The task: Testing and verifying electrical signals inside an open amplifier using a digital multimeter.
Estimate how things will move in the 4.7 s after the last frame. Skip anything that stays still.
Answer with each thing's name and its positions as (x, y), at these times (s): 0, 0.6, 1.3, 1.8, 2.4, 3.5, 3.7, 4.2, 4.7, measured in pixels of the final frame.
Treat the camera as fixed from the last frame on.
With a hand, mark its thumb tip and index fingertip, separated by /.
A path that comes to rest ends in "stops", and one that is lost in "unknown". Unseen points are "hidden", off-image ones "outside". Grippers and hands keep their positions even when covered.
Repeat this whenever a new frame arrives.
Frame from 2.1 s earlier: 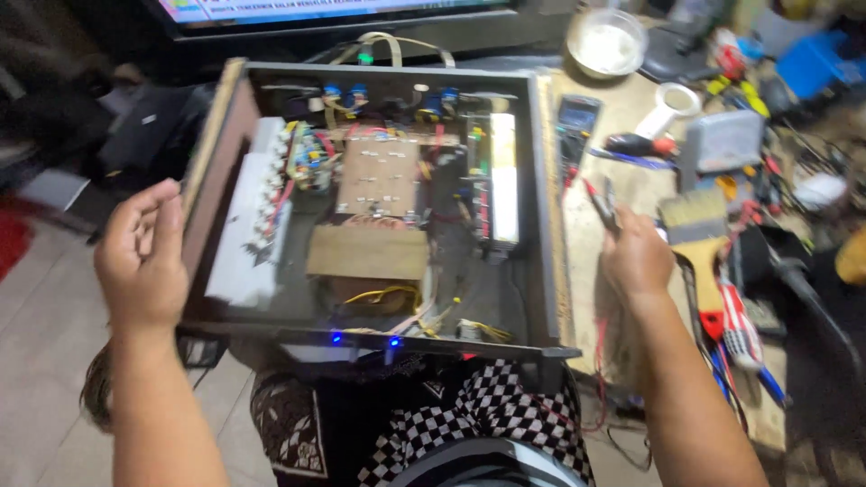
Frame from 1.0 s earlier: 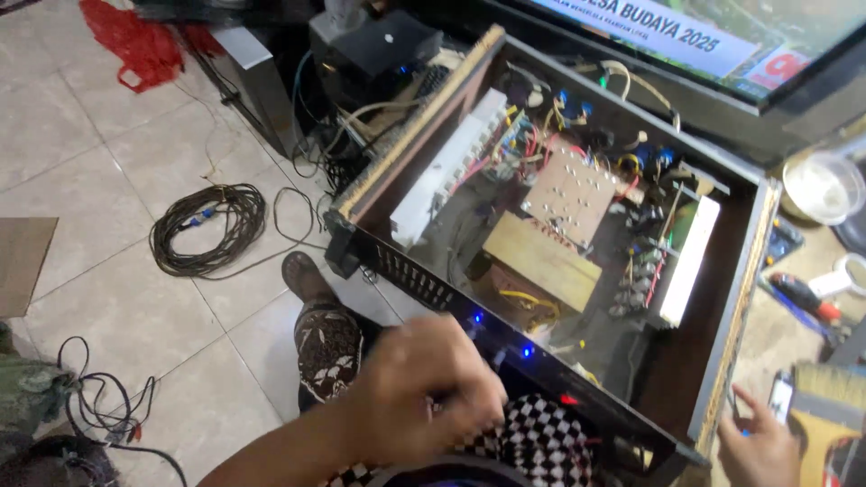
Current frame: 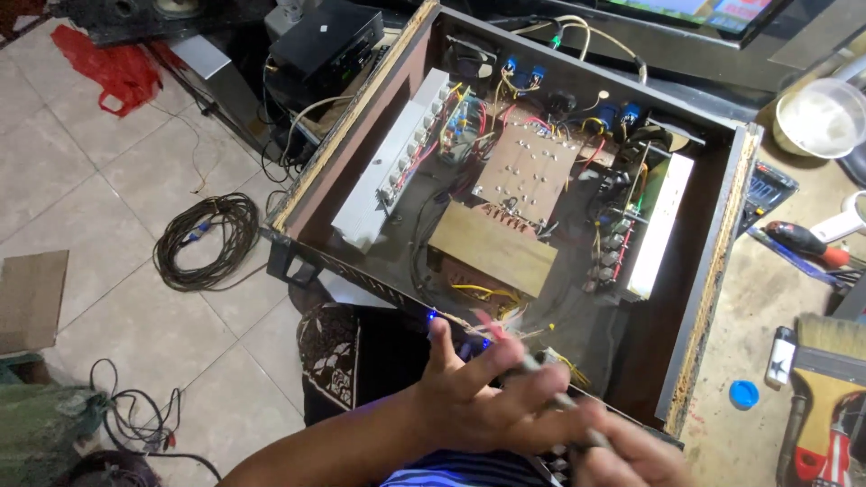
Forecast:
red-tipped multimeter probe with red lead: (534, 372) (557, 478) (648, 317) (714, 313) (696, 316) outside (829, 252) (766, 244) (768, 250)
black-tipped grey multimeter probe with black lead: (548, 386) (542, 479) (300, 239) (346, 292) (345, 301) (338, 296) (350, 273) (365, 243) (363, 244)
left hand: (581, 386)/(592, 407) (558, 412)/(577, 382) (326, 231)/(323, 212) (376, 272)/(364, 249) (377, 280)/(366, 260) (353, 284)/(347, 264) (367, 266)/(357, 238) (384, 232)/(377, 209) (380, 228)/(375, 207)
right hand: (602, 453)/(581, 417) (551, 462)/(525, 439) (675, 355)/(664, 313) (726, 344)/(743, 330) (703, 350)/(700, 326) (852, 319)/(858, 301) (784, 238)/(799, 234) (744, 226)/(757, 229) (743, 235)/(758, 237)

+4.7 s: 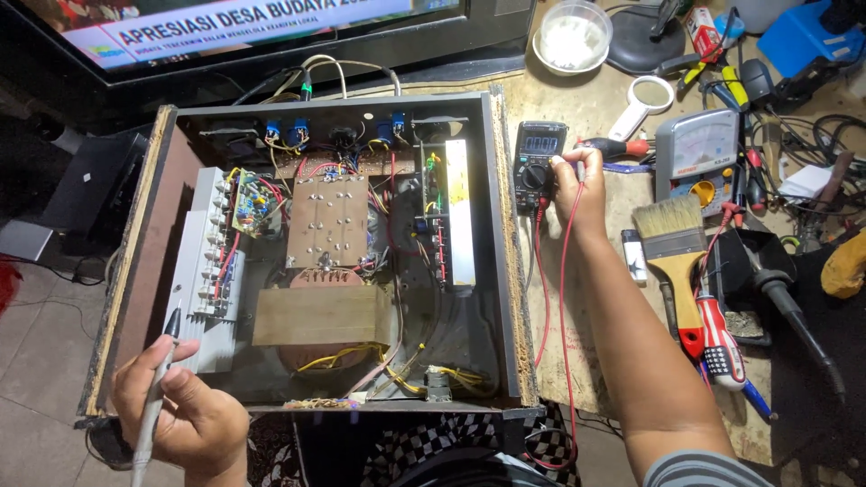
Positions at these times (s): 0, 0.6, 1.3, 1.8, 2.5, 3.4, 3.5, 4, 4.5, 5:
red-tipped multimeter probe with red lead: (580, 165) (578, 165) (601, 159) (577, 154) (390, 256) stops
black-tipped grey multimeter probe with black lead: (157, 390) (156, 389) (156, 388) (127, 378) (266, 268) stops
left hand: (166, 364)/(158, 343) (168, 364)/(159, 343) (168, 361)/(159, 339) (169, 334)/(158, 309) (298, 268)/(299, 262) (305, 269)/(303, 271) stops
right hand: (557, 162)/(568, 159) (554, 164)/(567, 158) (572, 159)/(577, 157) (575, 166)/(581, 135) (388, 257)/(381, 249) (382, 260)/(379, 257) stops

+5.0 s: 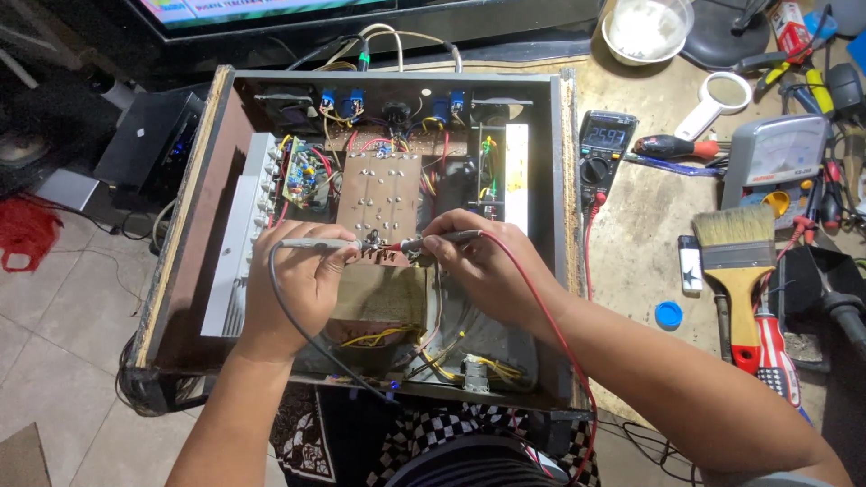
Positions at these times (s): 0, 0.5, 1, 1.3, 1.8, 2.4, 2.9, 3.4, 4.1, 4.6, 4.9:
red-tipped multimeter probe with red lead: (436, 241) (443, 237) (442, 240) (442, 238) (444, 239) (447, 227) (449, 228) (449, 231) (441, 235) (525, 240) (524, 249)
black-tipped grey multimeter probe with black lead: (321, 243) (320, 247) (319, 246) (319, 245) (321, 245) (321, 247) (320, 247) (316, 248) (326, 251) (243, 276) (254, 287)
left hand: (360, 247)/(354, 243) (354, 248)/(351, 249) (354, 246)/(351, 248) (358, 248)/(353, 246) (358, 248)/(352, 245) (355, 251)/(351, 251) (354, 249)/(352, 249) (358, 252)/(354, 247) (354, 252)/(348, 248) (272, 265)/(259, 249) (271, 275)/(264, 262)
right hand: (433, 244)/(425, 239) (439, 233)/(432, 234) (437, 236)/(432, 239) (441, 236)/(436, 236) (440, 235)/(433, 241) (443, 215)/(436, 230) (444, 216)/(437, 231) (443, 221)/(436, 236) (438, 224)/(435, 239) (533, 259)/(528, 234) (526, 267)/(528, 256)

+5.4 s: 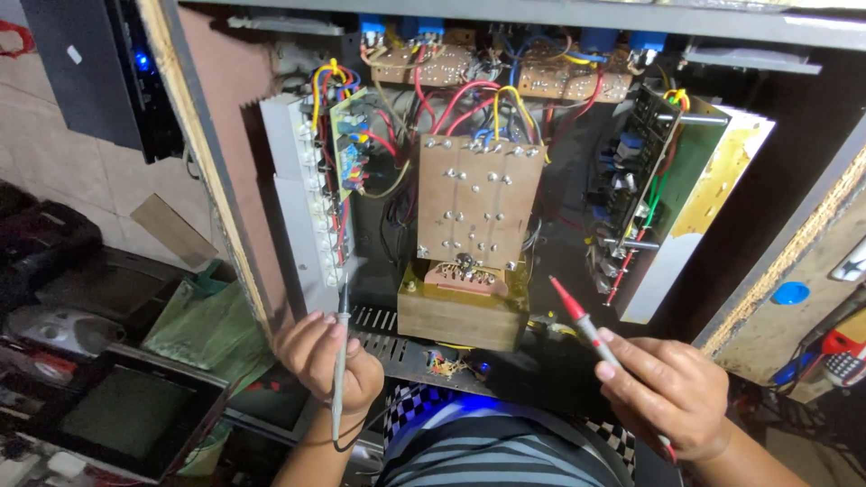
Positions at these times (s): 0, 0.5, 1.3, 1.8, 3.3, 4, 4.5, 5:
red-tipped multimeter probe with red lead: (606, 354) (590, 373) (611, 381) (620, 368) (591, 350) (633, 356) (632, 439) (607, 406)
black-tipped grey multimeter probe with black lead: (340, 365) (347, 367) (354, 369) (346, 376) (341, 360) (295, 383) (292, 429) (294, 418)
left hand: (348, 336)/(339, 327) (354, 345)/(347, 331) (362, 344)/(355, 331) (355, 348)/(348, 334) (345, 351)/(328, 340) (324, 359)/(324, 350) (325, 404)/(320, 394) (324, 397)/(317, 382)
right hand: (603, 370)/(602, 362) (602, 404)/(599, 388) (616, 408)/(611, 385) (619, 378)/(624, 366) (617, 383)/(620, 367) (625, 363)/(628, 351) (634, 455)/(617, 426) (612, 428)/(601, 399)

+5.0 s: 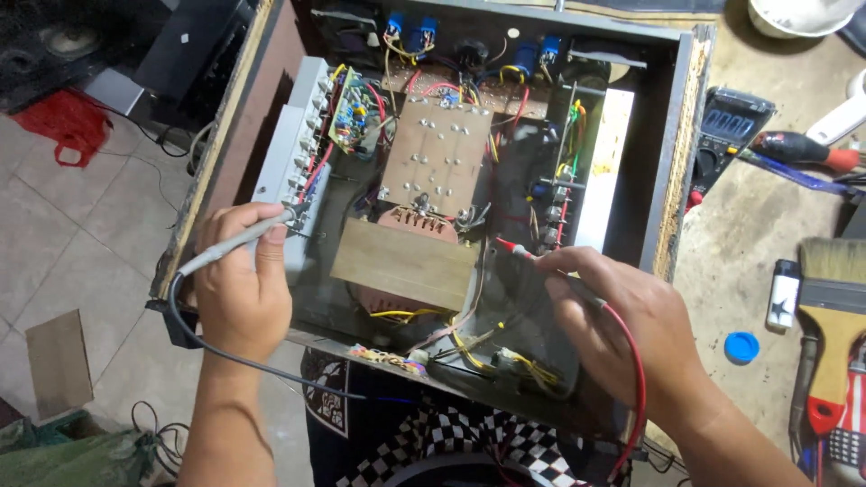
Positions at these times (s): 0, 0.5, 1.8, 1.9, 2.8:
red-tipped multimeter probe with red lead: (552, 271) (521, 289) (516, 278) stops
black-tipped grey multimeter probe with black lead: (241, 239) (267, 251) (357, 248) stops
left hand: (278, 229)/(278, 211) (315, 237)/(308, 218) (395, 253)/(391, 229) stops
right hand: (558, 294)/(547, 268) (536, 336)/(508, 292) (538, 314)/(508, 271) (543, 314)/(507, 272) (548, 312)/(508, 273)

